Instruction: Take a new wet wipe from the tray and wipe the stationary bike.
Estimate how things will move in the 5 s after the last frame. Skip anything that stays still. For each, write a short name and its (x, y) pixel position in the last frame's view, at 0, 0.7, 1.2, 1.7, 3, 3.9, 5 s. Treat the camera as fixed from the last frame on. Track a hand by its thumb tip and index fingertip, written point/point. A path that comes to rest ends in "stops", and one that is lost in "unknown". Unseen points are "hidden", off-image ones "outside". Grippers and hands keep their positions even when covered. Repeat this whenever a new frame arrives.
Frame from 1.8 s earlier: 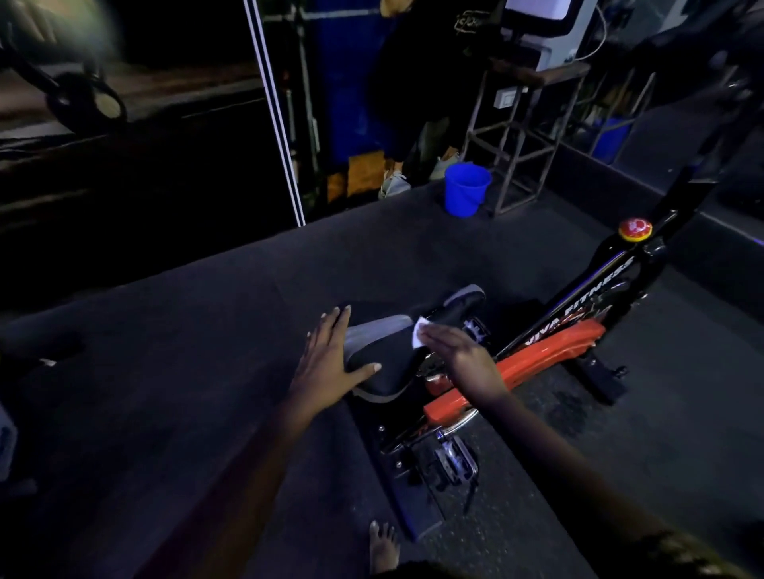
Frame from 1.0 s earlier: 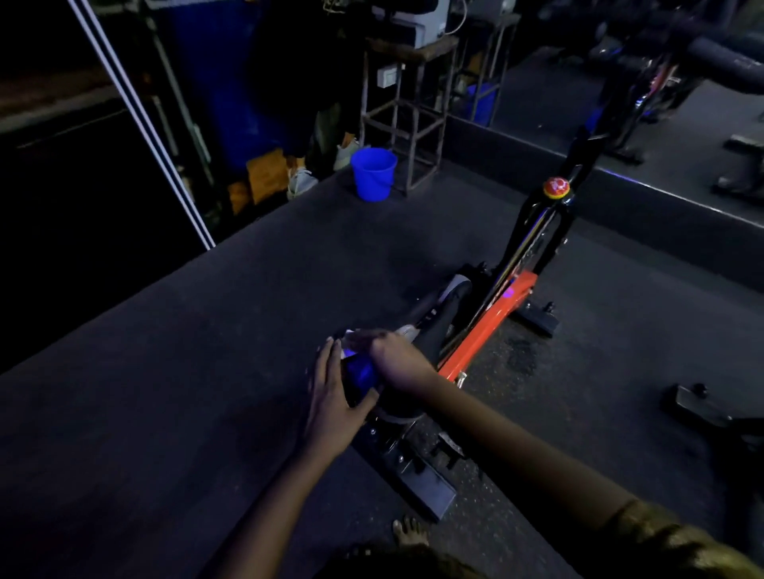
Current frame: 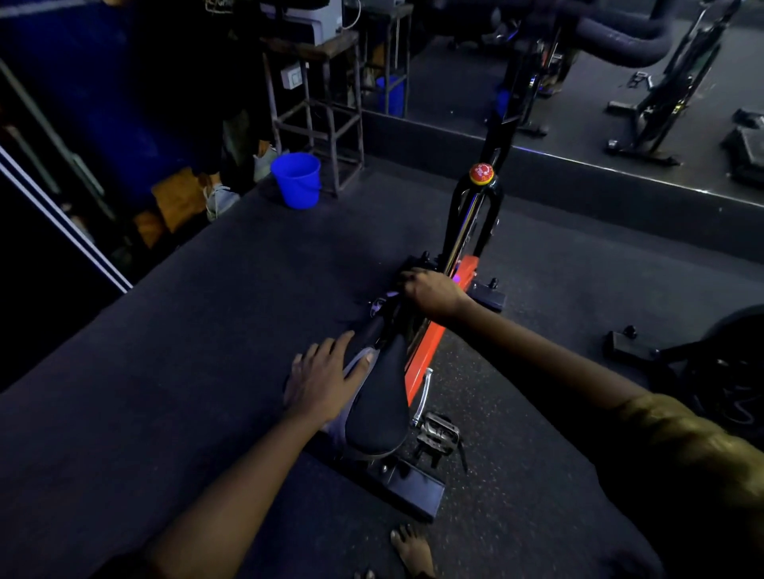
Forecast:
white wet wipe: (384, 339) (394, 380) (401, 302) (393, 392) (405, 390) (385, 418) (494, 328)
left hand: (365, 358)/(350, 326) (365, 350)/(349, 327) (364, 347)/(349, 327) (363, 348)/(348, 329) (359, 346)/(348, 330) (362, 349)/(347, 332) (405, 327)/(397, 303)
right hand: (402, 286)/(397, 281) (398, 403)/(383, 374) (398, 329)/(393, 314) (415, 414)/(397, 383) (419, 397)/(406, 377) (398, 433)/(386, 410) (519, 336)/(507, 318)

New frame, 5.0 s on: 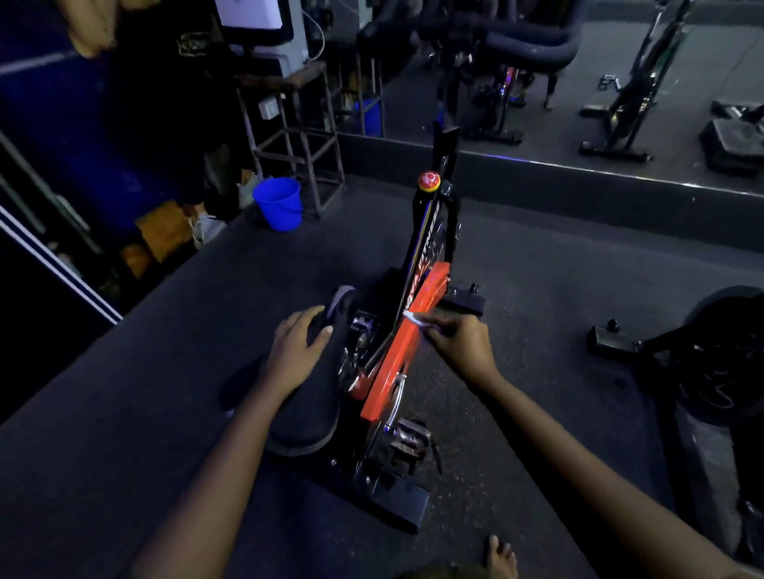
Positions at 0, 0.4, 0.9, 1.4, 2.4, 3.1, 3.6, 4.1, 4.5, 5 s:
white wet wipe: (415, 319) (551, 215) (594, 61) (515, 23) (529, 50) (578, 30) outside (580, 25) outside outside
left hand: (333, 325)/(328, 304) (468, 234)/(458, 215) (525, 84)/(510, 50) (504, 63)/(491, 32) (517, 66)/(507, 30) (560, 55)/(540, 44) (597, 36)/(580, 17) (582, 49)/(559, 49) (613, 27)/(587, 9) (581, 50)/(556, 48)
right hand: (437, 324)/(427, 309) (571, 221)/(557, 205) (612, 69)/(596, 54) (533, 19)/(512, 31) (546, 54)/(530, 59) (576, 54)/(569, 33) outside (583, 44)/(575, 28) outside outside

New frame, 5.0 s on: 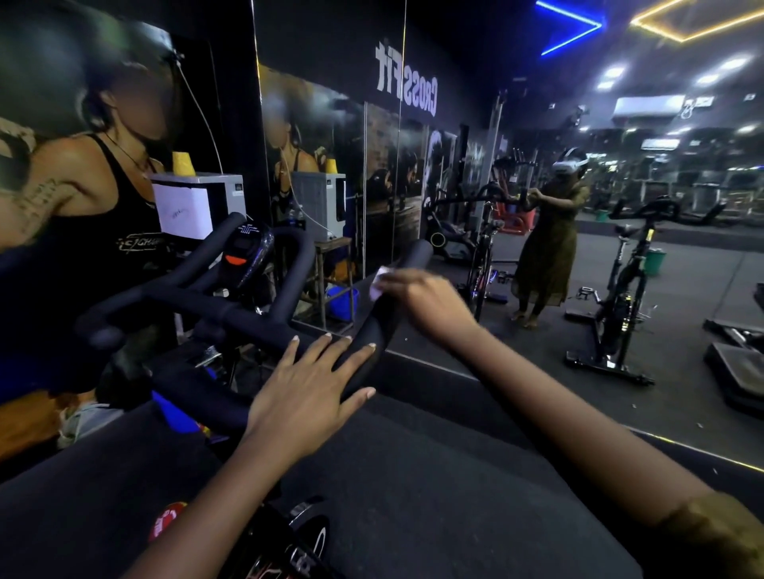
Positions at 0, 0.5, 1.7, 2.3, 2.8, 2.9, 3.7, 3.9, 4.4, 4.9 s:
white wet wipe: (380, 282) (426, 257) (268, 319) (253, 311) (299, 351) (314, 356) (304, 246) (286, 289) (300, 239) (267, 236)
left hand: (366, 388)/(354, 363) (365, 388)/(354, 361) (260, 365)/(265, 364) (260, 361)/(270, 355) (261, 360)/(271, 357) (260, 361)/(272, 356) (294, 344)/(291, 315) stops
right hand: (396, 292)/(383, 282) (437, 282)/(428, 255) (285, 325)/(264, 325) (275, 307)/(254, 307) (334, 349)/(308, 356) (350, 349)/(315, 356) (318, 256)/(298, 247) (297, 296)/(272, 282) (315, 248)/(298, 244) (290, 238)/(268, 231)

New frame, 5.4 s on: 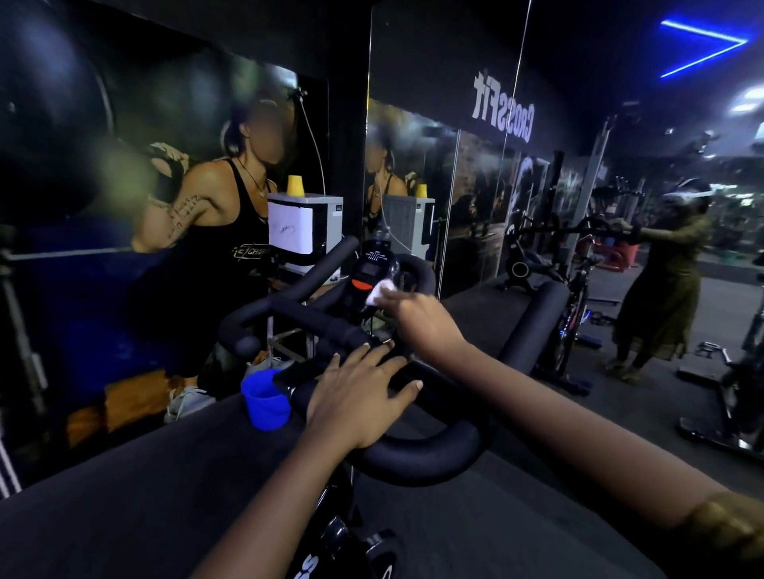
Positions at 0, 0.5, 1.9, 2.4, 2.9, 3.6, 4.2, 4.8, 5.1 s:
white wet wipe: (381, 293) (395, 265) (360, 300) (368, 255) (384, 292) (359, 306) (355, 338) (423, 267) (413, 318)
right hand: (385, 320)/(366, 311) (404, 280)/(390, 257) (376, 307)/(350, 303) (390, 254)/(368, 246) (395, 308)/(383, 296) (384, 319)/(367, 315) (392, 335)/(363, 337) (442, 282)/(418, 270) (432, 336)/(401, 319)

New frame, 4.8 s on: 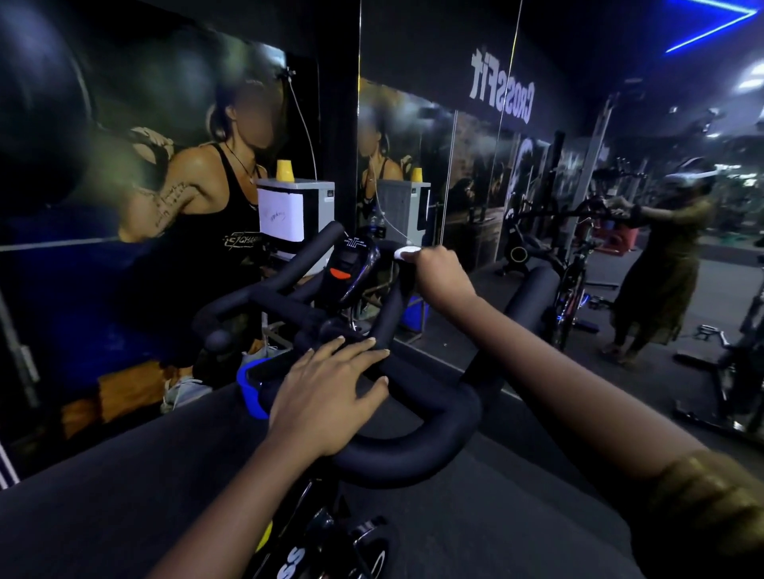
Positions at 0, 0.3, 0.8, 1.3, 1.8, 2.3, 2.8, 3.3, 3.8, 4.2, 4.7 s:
white wet wipe: (406, 253) (393, 308) (362, 387) outside hidden hidden outside outside (1, 376) (128, 336) (204, 312)
left hand: (391, 375)/(392, 337) (389, 379)/(391, 341) (292, 439)/(292, 382) unknown
right hand: (425, 268)/(401, 256) (413, 327)/(382, 309) (383, 404)/(354, 379) outside unknown

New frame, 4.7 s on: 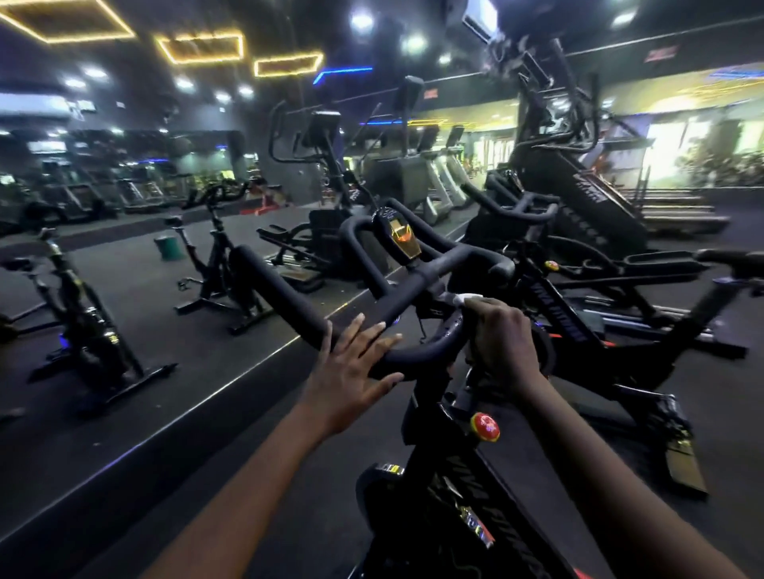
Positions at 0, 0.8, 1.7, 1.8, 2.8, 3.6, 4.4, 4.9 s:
white wet wipe: (467, 300) (441, 311) (453, 341) (435, 356) (439, 333) (395, 288) (382, 296) (359, 229)
left hand: (406, 376)/(399, 332) (400, 373)/(399, 343) (401, 375)/(401, 343) (397, 375)/(402, 341) (345, 336)/(296, 322) (345, 342)/(287, 316) (335, 312)/(289, 315) (320, 287)/(266, 287)
right hand: (470, 325)/(454, 299) (436, 331)/(443, 336) (450, 379)/(453, 339) (429, 390)/(433, 353) (441, 377)/(431, 335) (405, 297)/(390, 288) (395, 310)/(379, 311) (375, 232)/(371, 242)

